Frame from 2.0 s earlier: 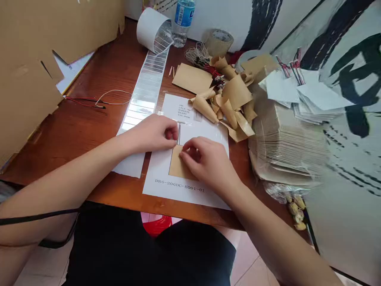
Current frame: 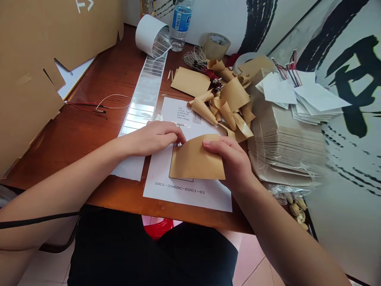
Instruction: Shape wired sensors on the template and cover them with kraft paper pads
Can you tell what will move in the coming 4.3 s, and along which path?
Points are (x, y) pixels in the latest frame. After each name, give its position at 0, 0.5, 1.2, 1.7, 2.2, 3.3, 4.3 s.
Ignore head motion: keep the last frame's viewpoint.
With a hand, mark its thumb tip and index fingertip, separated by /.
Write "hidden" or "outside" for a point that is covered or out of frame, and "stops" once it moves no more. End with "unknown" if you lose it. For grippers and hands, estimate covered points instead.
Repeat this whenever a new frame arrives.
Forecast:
kraft paper pad backing sheet: (198, 159) (199, 150) (202, 163) (200, 164) stops
left hand: (177, 137)/(183, 147) (183, 138)/(182, 137) (178, 143)/(178, 147) (167, 144)/(176, 144) (170, 150)/(176, 145) (173, 151)/(176, 145) (172, 167)/(176, 161)

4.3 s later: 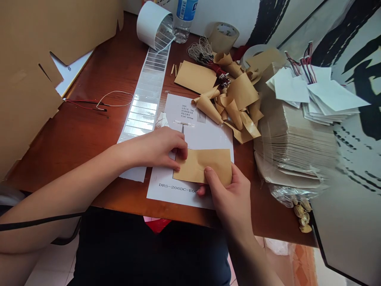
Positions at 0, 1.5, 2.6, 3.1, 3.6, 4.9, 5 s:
kraft paper pad backing sheet: (203, 166) (204, 166) (206, 167) (208, 168) (209, 170) (192, 171) (192, 172)
left hand: (176, 167)/(179, 162) (179, 171)/(182, 171) (188, 169)/(194, 172) (197, 173)/(210, 173) (204, 177)/(218, 173) (169, 136)/(169, 138) (169, 137)/(169, 139)
right hand: (205, 165)/(207, 166) (203, 166)/(205, 169) (209, 167)/(226, 184) (209, 164)/(223, 184) (228, 179)/(224, 178) (182, 150)/(179, 151) (183, 152)/(181, 155)

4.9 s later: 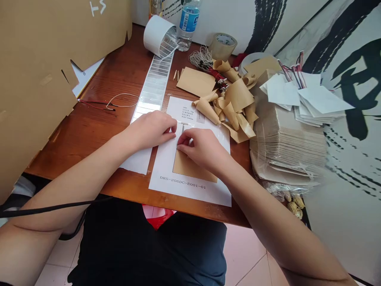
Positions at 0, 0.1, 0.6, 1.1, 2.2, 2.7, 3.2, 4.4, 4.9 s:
kraft paper pad backing sheet: (190, 166) (190, 167) (195, 156) stops
left hand: (171, 134)/(171, 136) (170, 135)/(170, 137) (170, 136)/(169, 140) (172, 137)/(170, 140) (175, 139)/(170, 142) stops
right hand: (182, 147)/(179, 148) (182, 149)/(181, 151) (181, 171)/(183, 171) (180, 173)/(183, 171) (179, 171)/(183, 179) (179, 171)/(183, 179) (180, 172)/(179, 177) stops

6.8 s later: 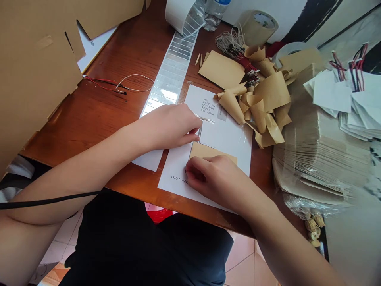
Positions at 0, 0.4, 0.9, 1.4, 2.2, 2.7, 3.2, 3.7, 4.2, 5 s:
kraft paper pad backing sheet: (212, 154) (212, 154) (211, 154) (211, 154) (211, 154) (210, 153) (206, 151) stops

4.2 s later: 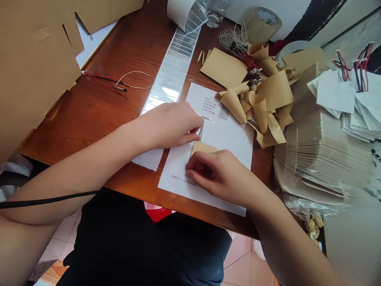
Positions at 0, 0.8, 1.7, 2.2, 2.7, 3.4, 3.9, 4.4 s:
kraft paper pad backing sheet: (206, 149) (206, 150) (206, 150) (206, 149) (207, 149) (213, 154) (209, 152) (210, 152)

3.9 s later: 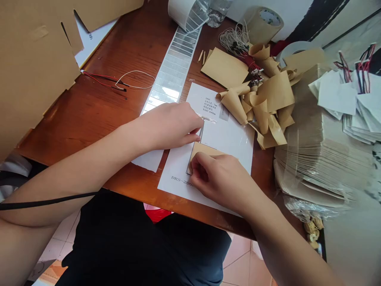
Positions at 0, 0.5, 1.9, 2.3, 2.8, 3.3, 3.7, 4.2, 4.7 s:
kraft paper pad backing sheet: (210, 153) (211, 153) (219, 162) (234, 168) (267, 185) (319, 116) (281, 86) (290, 85) (290, 85)
left hand: (193, 136)/(186, 136) (194, 137)/(187, 137) (187, 141)/(186, 138) (188, 141)/(184, 137) (189, 140)/(184, 137) (189, 137)/(183, 136) (189, 120)/(189, 128) (136, 42)/(144, 56) (107, 96)/(106, 95)
right hand: (197, 172)/(197, 173) (195, 173)/(197, 176) (226, 175)/(230, 183) (247, 188)/(249, 195) (289, 219)/(292, 225) (357, 140)/(356, 151) (315, 67)/(304, 76) (260, 98)/(261, 128) (237, 111)/(248, 132)

